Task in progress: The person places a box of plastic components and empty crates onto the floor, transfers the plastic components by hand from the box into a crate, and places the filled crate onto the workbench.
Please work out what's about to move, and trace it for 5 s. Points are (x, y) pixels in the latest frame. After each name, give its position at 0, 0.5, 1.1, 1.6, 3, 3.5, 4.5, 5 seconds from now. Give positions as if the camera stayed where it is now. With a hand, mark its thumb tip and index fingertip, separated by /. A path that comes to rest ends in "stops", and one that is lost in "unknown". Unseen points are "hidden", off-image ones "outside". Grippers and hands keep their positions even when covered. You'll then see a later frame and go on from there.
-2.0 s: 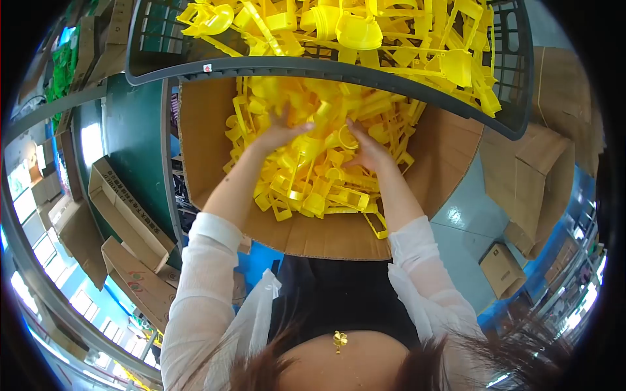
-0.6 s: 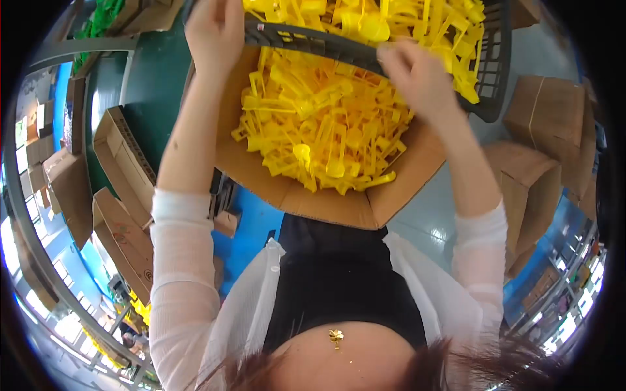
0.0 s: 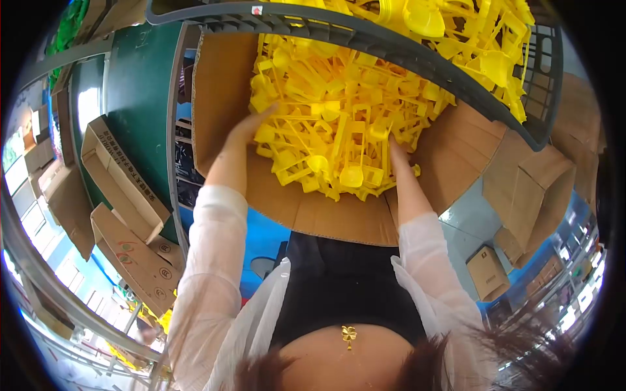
bunch of yellow plastic parts: (328, 142) (323, 141) (327, 140) (325, 146) (494, 18) hidden hidden hidden
bunch of yellow plastic parts: hidden hidden hidden hidden hidden hidden (334, 89) (333, 133)
left hand: (276, 105)/(276, 108) (277, 104)/(286, 110) (302, 115)/(308, 123) (318, 131)/(330, 129) outside (279, 56)/(254, 56) (320, 84)/(322, 88) (328, 136)/(302, 115)
right hand: (387, 131)/(404, 142) (366, 130)/(379, 125) (368, 132)/(372, 123) (354, 127)/(343, 116) (555, 80)/(562, 80) (447, 62)/(465, 59) (356, 95)/(360, 89) (355, 145)/(347, 99)

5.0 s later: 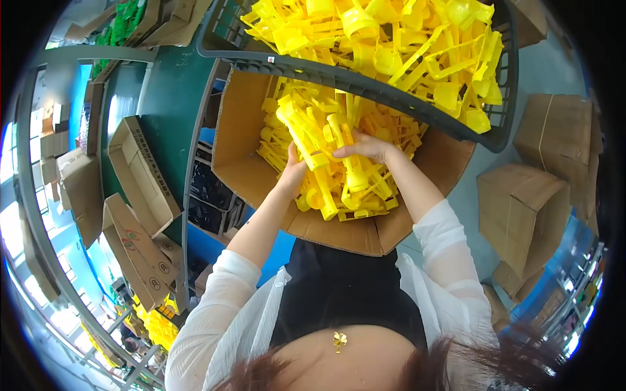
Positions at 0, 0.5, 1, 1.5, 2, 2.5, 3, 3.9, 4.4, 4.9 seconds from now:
bunch of yellow plastic parts: (323, 152) (289, 164) outside outside hidden hidden hidden hidden hidden hidden
bunch of yellow plastic parts: hidden hidden hidden hidden hidden hidden (338, 164) (332, 177) (327, 190) (498, 80)
left hand: (317, 151)/(301, 138) (287, 173)/(286, 149) outside outside outside outside (288, 136)/(272, 142) (326, 138)/(336, 145) (309, 185)/(315, 169) (532, 12)/(494, 17)
right hand: (335, 155)/(335, 125) (319, 211)/(315, 129) outside (484, 33)/(499, 7) (474, 51)/(507, 44) (487, 42)/(511, 40) (398, 150)/(407, 155) (342, 150)/(348, 138) (348, 207)/(331, 150) (554, 65)/(506, 27)

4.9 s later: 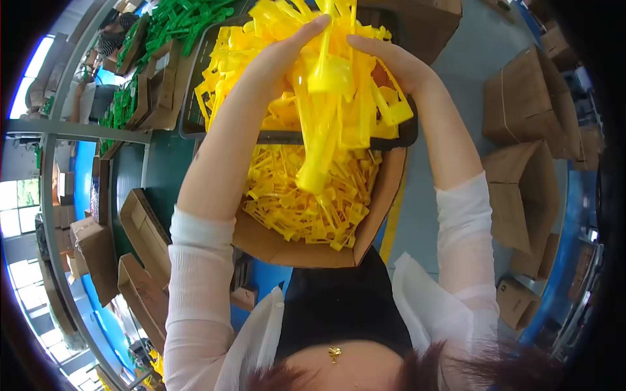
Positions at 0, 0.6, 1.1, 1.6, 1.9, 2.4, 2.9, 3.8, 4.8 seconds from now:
bunch of yellow plastic parts: (333, 88) (353, 64) (352, 69) (352, 69) (352, 69) hidden hidden hidden hidden
bunch of yellow plastic parts: hidden hidden hidden hidden hidden hidden (302, 180) (300, 191) (192, 141)
left hand: (321, 26)/(323, 46) (355, 90)/(340, 53) (346, 154)/(360, 133) (326, 111)/(342, 96) (321, 109)/(336, 95) (238, 179)/(226, 173) (264, 155)/(245, 147) (282, 167)/(293, 173) (144, 137)/(173, 121)
right hand: (351, 47)/(338, 44) (376, 36)/(388, 28) (405, 42)/(405, 38) (390, 26)/(395, 26) (394, 46)/(390, 43) (400, 75)/(415, 72) (360, 149)/(370, 146) (304, 171)/(308, 170) (171, 131)/(182, 114)

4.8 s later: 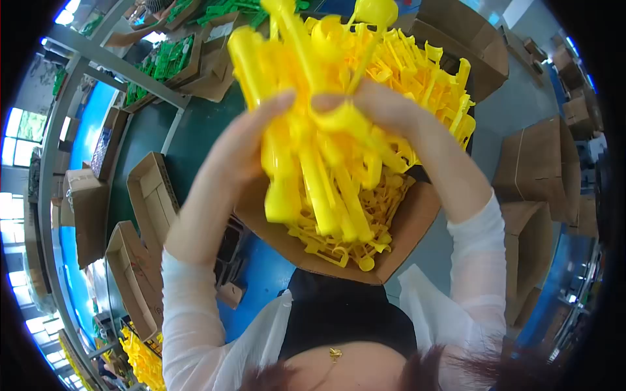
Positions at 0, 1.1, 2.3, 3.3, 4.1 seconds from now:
bunch of yellow plastic parts: (313, 122) (353, 83) hidden hidden hidden
bunch of yellow plastic parts: hidden hidden (337, 227) (403, 180) (435, 86)
left hand: (283, 92)/(306, 91) (228, 92)/(230, 85) (336, 208)/(327, 201) (405, 181)/(390, 129) (440, 72)/(432, 45)
right hand: (320, 102)/(308, 88) (421, 71)/(446, 61) (367, 216)/(360, 222) (420, 209)/(415, 158) (470, 81)/(474, 72)

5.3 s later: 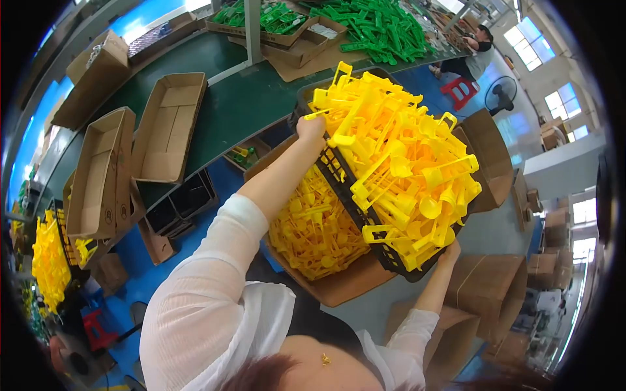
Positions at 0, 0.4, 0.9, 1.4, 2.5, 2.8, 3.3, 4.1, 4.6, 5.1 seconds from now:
dark plastic crate: (386, 176) (304, 148) (293, 140) (285, 139) (287, 141) (286, 137) (291, 126) stops
left hand: (323, 117)/(320, 113) (225, 108)/(222, 104) (205, 95)/(212, 112) (210, 102)/(207, 116) (181, 122)/(196, 124) (193, 125)/(205, 128) (177, 60)/(176, 72) (220, 44)/(228, 50) (222, 41)/(236, 53) (170, 93)/(166, 86)
right hand: (449, 230)/(447, 228) (392, 201)/(392, 197) (391, 181)/(385, 181) (370, 228)/(378, 231) (376, 217)/(387, 212) (230, 188)/(219, 172) (336, 98)/(344, 85) (379, 147)/(391, 124) (325, 158)/(335, 153) (428, 117)/(419, 132)

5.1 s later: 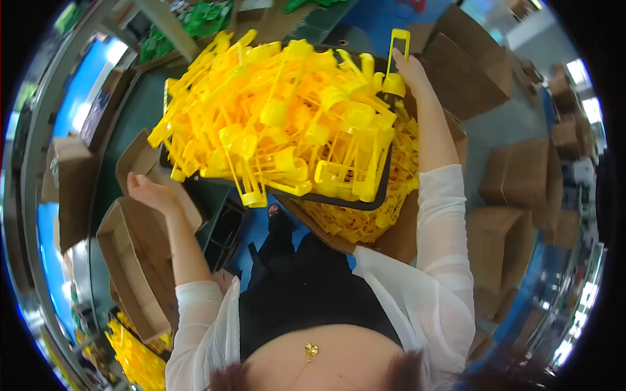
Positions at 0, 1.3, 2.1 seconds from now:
shallow cardboard tray with red print: (135, 269) (138, 303) (121, 271)
left hand: (141, 176)/(133, 172) (139, 335)/(142, 328) (123, 296)/(130, 293)
right hand: (398, 49)/(397, 66) outside outside

